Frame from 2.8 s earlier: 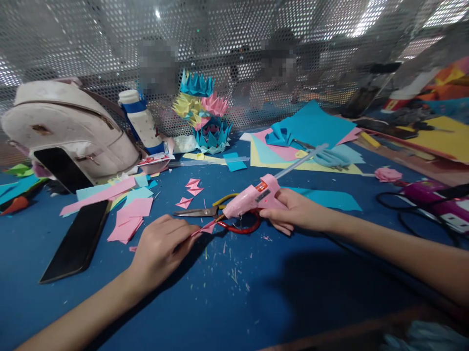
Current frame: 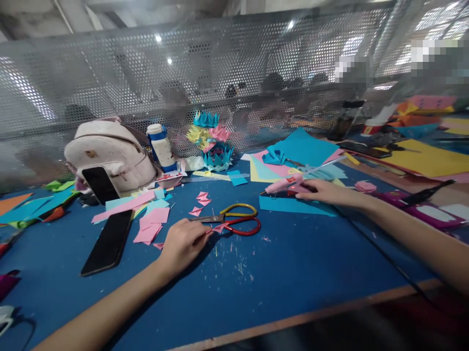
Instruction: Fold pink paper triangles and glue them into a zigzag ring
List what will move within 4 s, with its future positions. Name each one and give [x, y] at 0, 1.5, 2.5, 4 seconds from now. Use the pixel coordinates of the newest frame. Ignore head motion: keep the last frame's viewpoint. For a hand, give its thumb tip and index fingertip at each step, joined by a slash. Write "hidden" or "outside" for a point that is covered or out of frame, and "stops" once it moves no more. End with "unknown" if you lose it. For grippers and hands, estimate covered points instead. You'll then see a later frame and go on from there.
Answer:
folded pink paper triangle: [204, 202] [216, 202] [230, 218] [228, 225]
right hand: [297, 191]/[293, 191] [215, 205]/[215, 205] [228, 217]/[233, 216] [226, 225]/[229, 223]

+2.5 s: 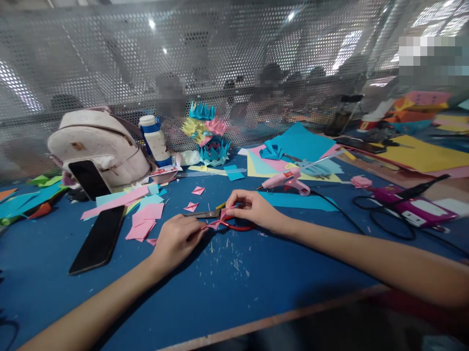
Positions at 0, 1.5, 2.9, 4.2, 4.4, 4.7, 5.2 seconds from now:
pink paper zigzag chain: [213, 225] [212, 226] [214, 237] [219, 241] stops
folded pink paper triangle: [226, 214] [224, 220] [226, 237] stops
left hand: [208, 227]/[204, 233] [208, 226]/[204, 236] [208, 232]/[205, 237] [216, 237]/[214, 242] stops
right hand: [224, 212]/[229, 211] [222, 220]/[225, 219] [226, 234]/[223, 231] [224, 240]/[223, 241] stops

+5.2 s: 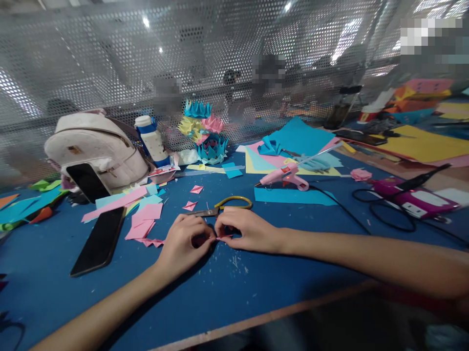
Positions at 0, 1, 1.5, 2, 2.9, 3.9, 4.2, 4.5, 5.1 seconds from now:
pink hot glue gun: [284, 175] [284, 175] [280, 176] [252, 198] [248, 205] [250, 205] [251, 205] stops
pink paper zigzag chain: [217, 239] [215, 234] [214, 234] [209, 221] [211, 225] [210, 227] [210, 227] [210, 228] [208, 224]
folded pink paper triangle: [223, 238] [220, 234] [219, 234] [213, 220] [214, 223] [215, 226] [214, 226] [214, 227] [212, 223]
left hand: [214, 234]/[212, 240] [211, 231]/[208, 234] [210, 232]/[208, 234] [201, 220]/[201, 222] [203, 225]/[204, 228] [202, 224]/[203, 227] stops
right hand: [223, 238]/[221, 238] [302, 188]/[307, 186] [285, 184]/[289, 186] [251, 217]/[243, 210] [249, 219]/[247, 216] [250, 217]/[248, 215] [250, 216]/[247, 213] [251, 215]/[246, 211] [252, 215]/[261, 210]

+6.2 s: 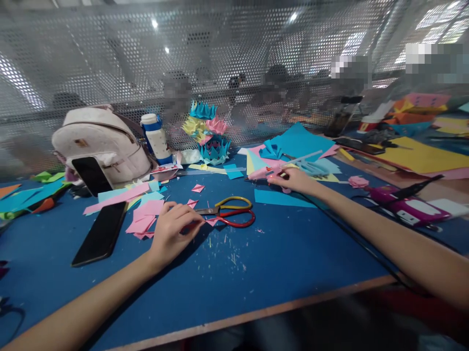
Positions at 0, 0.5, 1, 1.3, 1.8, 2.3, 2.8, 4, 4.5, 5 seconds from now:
folded pink paper triangle: [198, 188] [198, 188] [198, 188] [197, 190] [200, 193] [227, 197] [224, 208] [220, 217] stops
right hand: [267, 180]/[273, 183] [263, 185]/[270, 192] [195, 188]/[198, 186] [193, 189]/[194, 186] [200, 196]/[198, 192] [224, 198]/[228, 192] [224, 209]/[227, 207] [217, 215]/[224, 215] [217, 217]/[224, 216] [219, 216]/[220, 217]

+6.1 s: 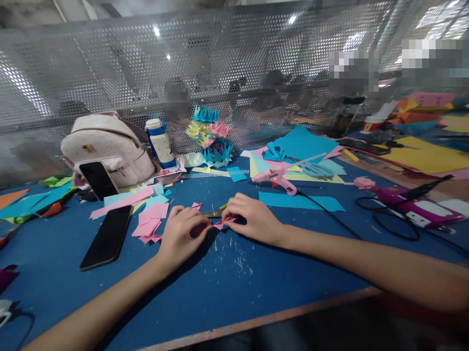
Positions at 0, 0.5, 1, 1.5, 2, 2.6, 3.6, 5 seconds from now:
folded pink paper triangle: [229, 221] [228, 224] [226, 228] [226, 228] [223, 230] [223, 231] [222, 230] [224, 224]
right hand: [225, 222]/[225, 222] [226, 221]/[227, 223] [221, 229]/[223, 229] stops

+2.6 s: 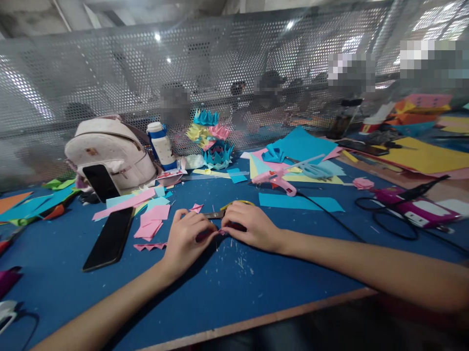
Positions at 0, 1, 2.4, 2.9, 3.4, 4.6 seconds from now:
folded pink paper triangle: [224, 232] [223, 231] [225, 226] [224, 225] [225, 225] [221, 223]

